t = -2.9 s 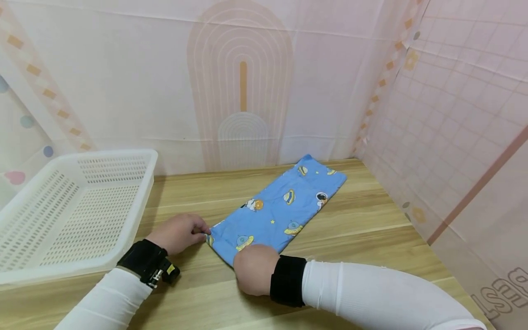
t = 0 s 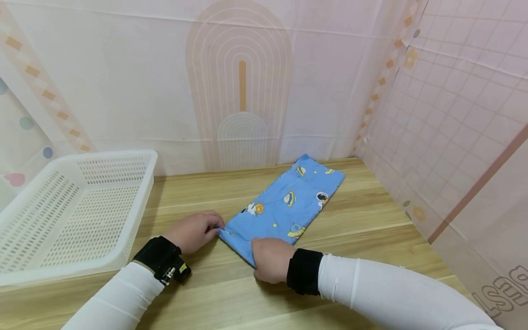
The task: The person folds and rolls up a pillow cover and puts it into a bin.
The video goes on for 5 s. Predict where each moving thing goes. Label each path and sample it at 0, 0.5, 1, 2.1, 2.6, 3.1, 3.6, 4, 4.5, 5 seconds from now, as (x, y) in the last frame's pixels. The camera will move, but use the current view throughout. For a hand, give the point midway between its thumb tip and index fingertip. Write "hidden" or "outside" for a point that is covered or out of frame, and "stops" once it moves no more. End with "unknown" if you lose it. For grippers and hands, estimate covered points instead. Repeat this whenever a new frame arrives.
left hand: (210, 230) (215, 224) (218, 218) (224, 224) (223, 229) (223, 228) (222, 228) (220, 229) (220, 231) (224, 229)
right hand: (246, 263) (250, 257) (249, 251) (256, 245) (259, 248) (256, 256) (259, 254) (257, 251) (258, 250) (264, 247)

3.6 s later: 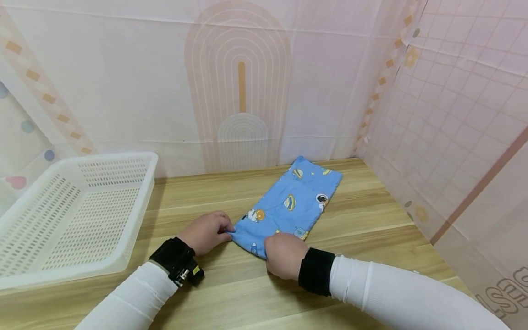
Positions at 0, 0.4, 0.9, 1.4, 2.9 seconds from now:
left hand: (221, 235) (219, 236) (219, 238) (223, 235) (230, 245)
right hand: (260, 260) (258, 258) (259, 256) (265, 253) (275, 246)

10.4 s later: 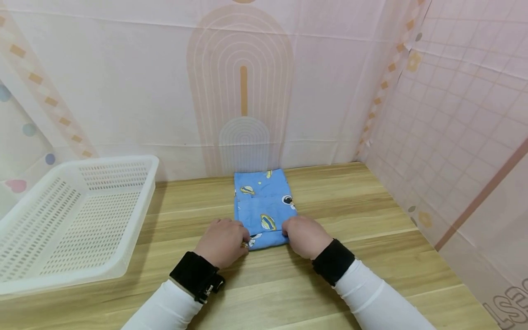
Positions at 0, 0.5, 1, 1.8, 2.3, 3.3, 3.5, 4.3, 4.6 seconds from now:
left hand: (235, 247) (231, 244) (231, 243) (231, 241) (232, 241) (234, 244) (233, 243) (232, 236) (232, 236)

